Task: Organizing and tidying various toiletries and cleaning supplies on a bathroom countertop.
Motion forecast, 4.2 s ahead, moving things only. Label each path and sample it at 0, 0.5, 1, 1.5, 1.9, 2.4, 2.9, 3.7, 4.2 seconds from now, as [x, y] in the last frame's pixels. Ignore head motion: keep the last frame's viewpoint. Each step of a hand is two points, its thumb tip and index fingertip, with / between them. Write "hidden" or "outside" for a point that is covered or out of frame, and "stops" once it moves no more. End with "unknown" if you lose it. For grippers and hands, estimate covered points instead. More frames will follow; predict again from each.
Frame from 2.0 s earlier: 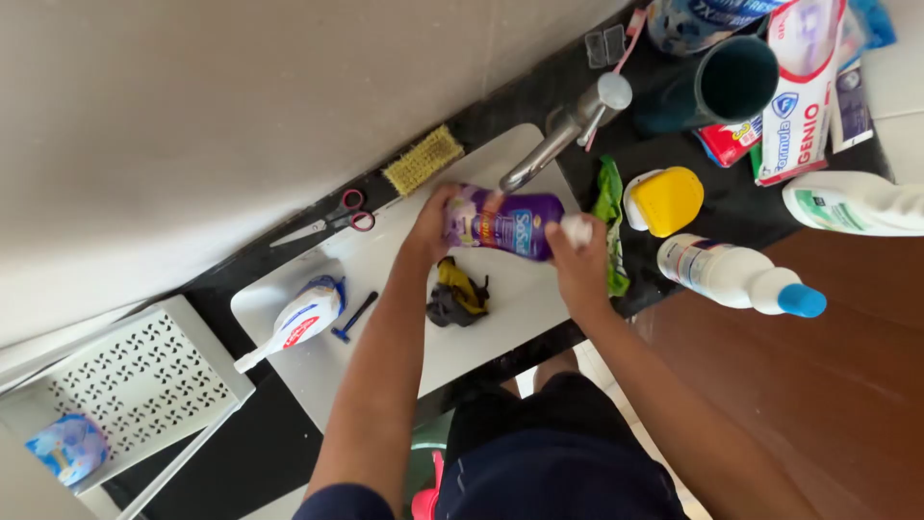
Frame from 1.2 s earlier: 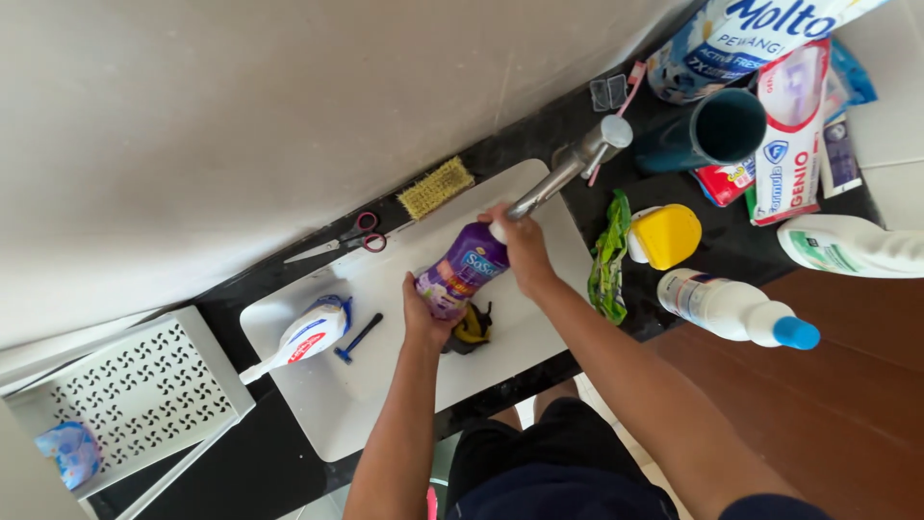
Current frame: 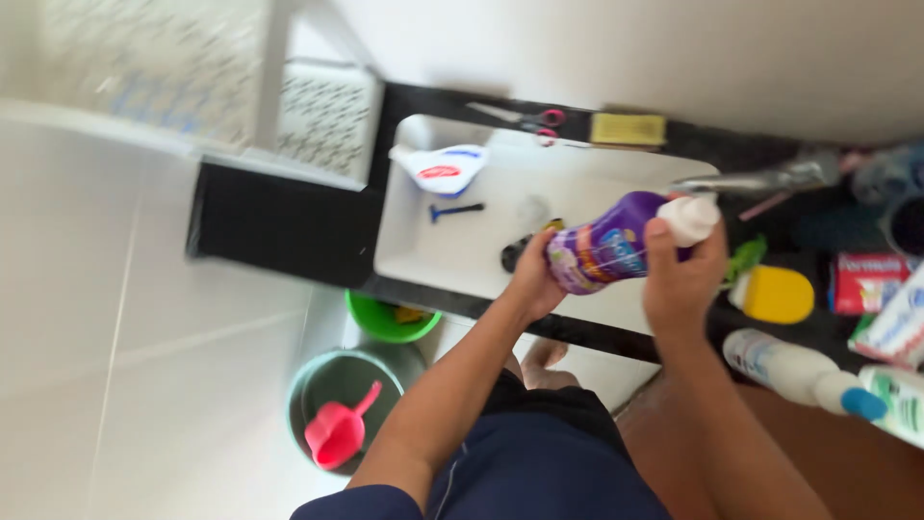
purple detergent bottle with white cap: [614, 243] [367, 336] [285, 324] [257, 208] [258, 171] [284, 106] [291, 95] hidden hidden
blue SoSoft detergent bottle: [215, 129] [215, 129] [215, 129] [215, 129] [215, 129] [215, 129] [210, 135] [242, 118] [250, 118]
left hand: [549, 229]/[584, 237] [375, 306]/[410, 293] [279, 313]/[304, 293] [245, 209]/[279, 195] [235, 198]/[261, 181] [227, 181]/[184, 169] [232, 195]/[181, 180] [243, 171]/[197, 154] [231, 202]/[217, 188]
right hand: [658, 222]/[677, 204] [349, 383]/[320, 341] [278, 365]/[287, 275] [232, 243]/[211, 193] [253, 198]/[229, 143] [247, 121]/[276, 81] [262, 96]/[277, 63] [257, 158]/[248, 109] [247, 145]/[256, 105]

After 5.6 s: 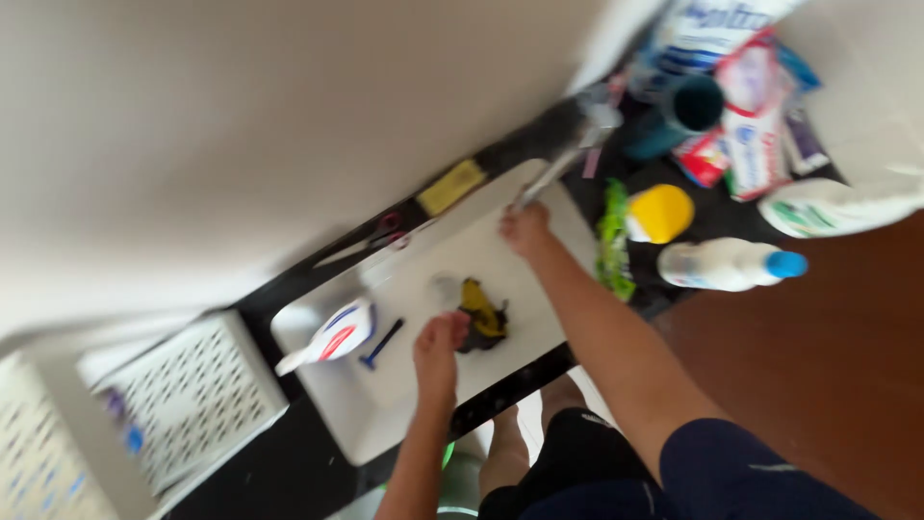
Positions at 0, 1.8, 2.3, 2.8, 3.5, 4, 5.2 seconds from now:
Molto fabric softener pouch: [707, 32] [707, 32] hidden hidden [275, 332] [271, 315] [262, 312]
left hand: [447, 315]/[464, 320] [514, 284]/[514, 277] [504, 304]/[504, 297] [406, 472]/[396, 449] [265, 408]/[268, 385] [261, 374]/[275, 363] [271, 316]/[262, 331]
right hand: [522, 191]/[517, 200] outside unknown

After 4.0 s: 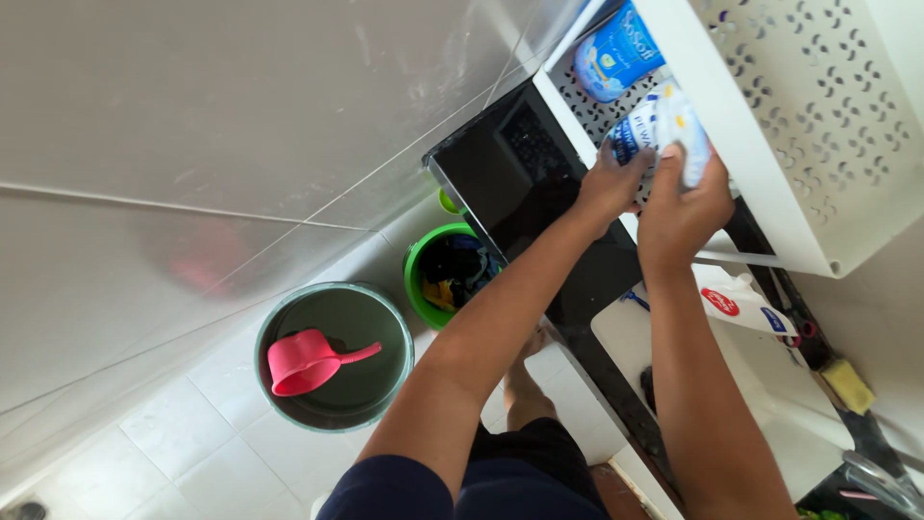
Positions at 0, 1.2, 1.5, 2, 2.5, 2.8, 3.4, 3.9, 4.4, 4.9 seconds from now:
Molto fabric softener pouch: [661, 130] [647, 108] [675, 98] stops
white spray bottle with green label: outside outside outside outside outside outside outside outside outside [843, 452]
left hand: [653, 149]/[618, 141] [686, 144]/[633, 113] [657, 156]/[626, 146] [586, 282]/[575, 297] [682, 394]/[681, 382] [745, 395]/[737, 402] [745, 367]/[730, 370] [751, 391]/[756, 388] [807, 453]/[793, 438] [734, 366]/[758, 407]
right hand: [678, 151]/[690, 137] [732, 139]/[730, 128] [691, 165]/[700, 152] [616, 358]/[600, 375] [693, 461]/[674, 445] outside outside outside outside outside

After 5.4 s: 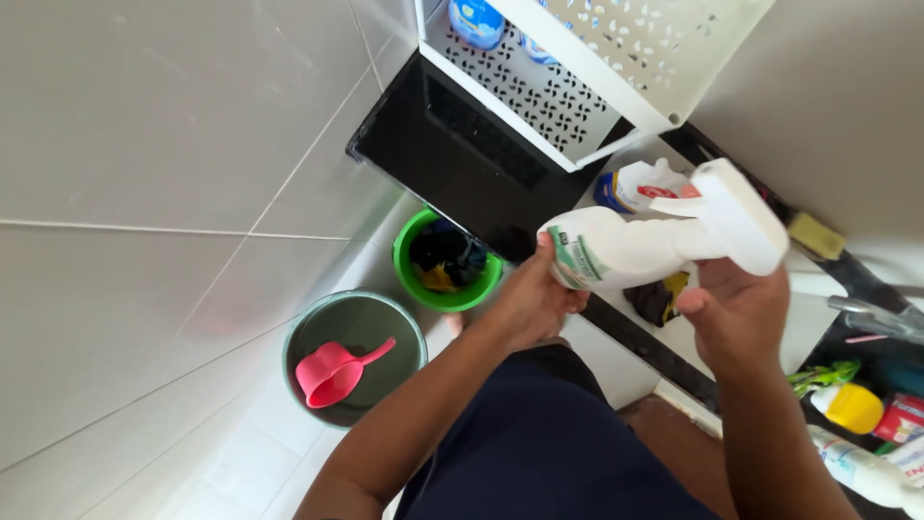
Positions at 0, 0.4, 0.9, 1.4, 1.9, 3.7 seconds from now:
white spray bottle with green label: [650, 243] [652, 246] [668, 226] [559, 200] [507, 100] hidden
left hand: [544, 233]/[588, 252] [540, 229]/[586, 246] [557, 247]/[571, 231] [503, 242]/[519, 232] [463, 319]/[481, 313] [447, 313]/[461, 315]
right hand: [690, 275]/[719, 205] [704, 272]/[707, 205] [747, 215]/[727, 191] [562, 215]/[576, 185] [502, 114]/[515, 88] unknown

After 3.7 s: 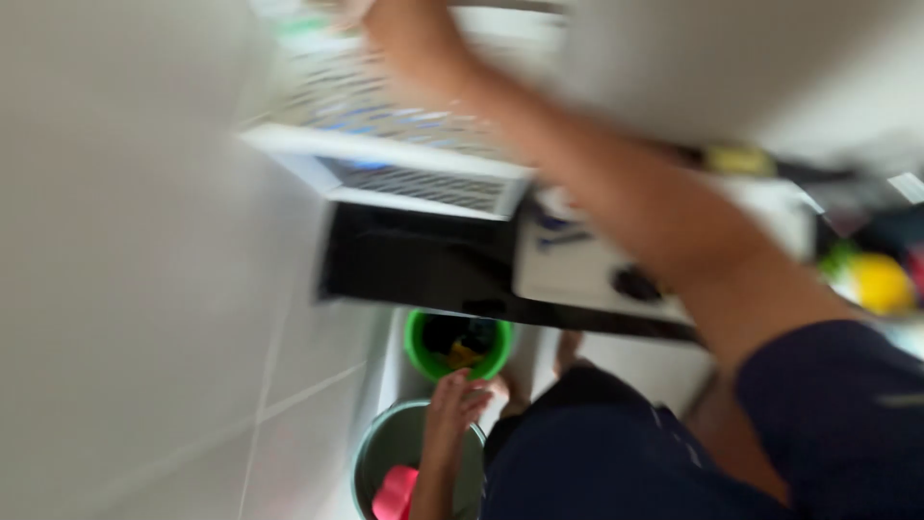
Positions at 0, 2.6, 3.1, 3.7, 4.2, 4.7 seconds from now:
white and blue soap refill pouch with red logo: [586, 176] [586, 176] [586, 176] [586, 176] [579, 196] [647, 209]
left hand: [459, 380]/[473, 374] [548, 354]/[557, 352] [734, 249]/[735, 265] [730, 271]/[738, 253] [638, 322]/[633, 318] [594, 350]/[595, 347]

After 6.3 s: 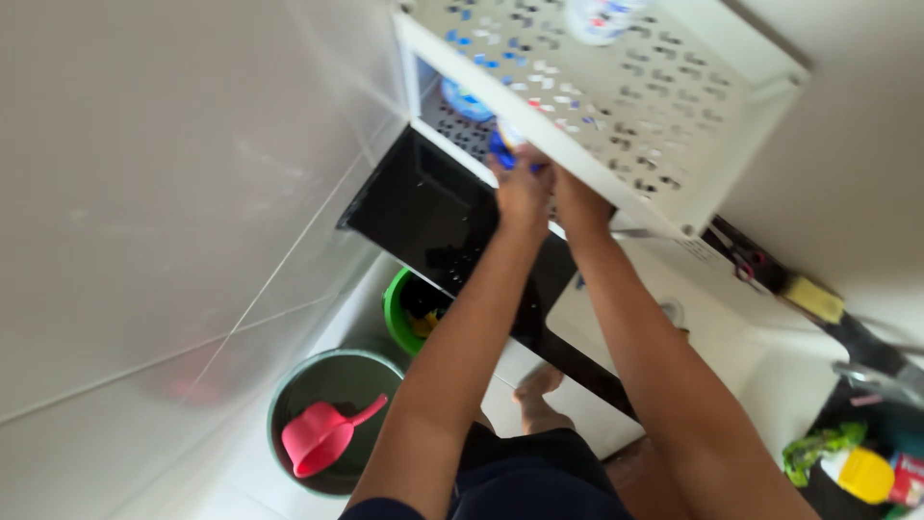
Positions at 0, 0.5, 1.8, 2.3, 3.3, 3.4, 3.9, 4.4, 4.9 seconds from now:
white and blue soap refill pouch with red logo: [511, 142] hidden [684, 153] stops
pink toothbrush: [855, 385] [855, 385] [855, 385] [855, 385] [855, 385] [855, 385] [856, 388] [901, 469] [762, 349]
clear plastic toothbrush head cover: [863, 365] [863, 365] [863, 365] [863, 365] [863, 365] [858, 368] [920, 393] [861, 337] [781, 310]
left hand: [521, 147]/[495, 148] [564, 250]/[556, 299] [791, 355]/[795, 372] [815, 363]/[817, 343] outside/[910, 397] outside/[908, 396] outside outside [899, 350]/[889, 350]
right hand: [558, 152]/[557, 161] [651, 366]/[664, 357] [804, 367]/[776, 364] [870, 447]/[859, 429] [887, 425]/[891, 422] [897, 428]/[901, 425] outside outside [874, 456]/[847, 434]

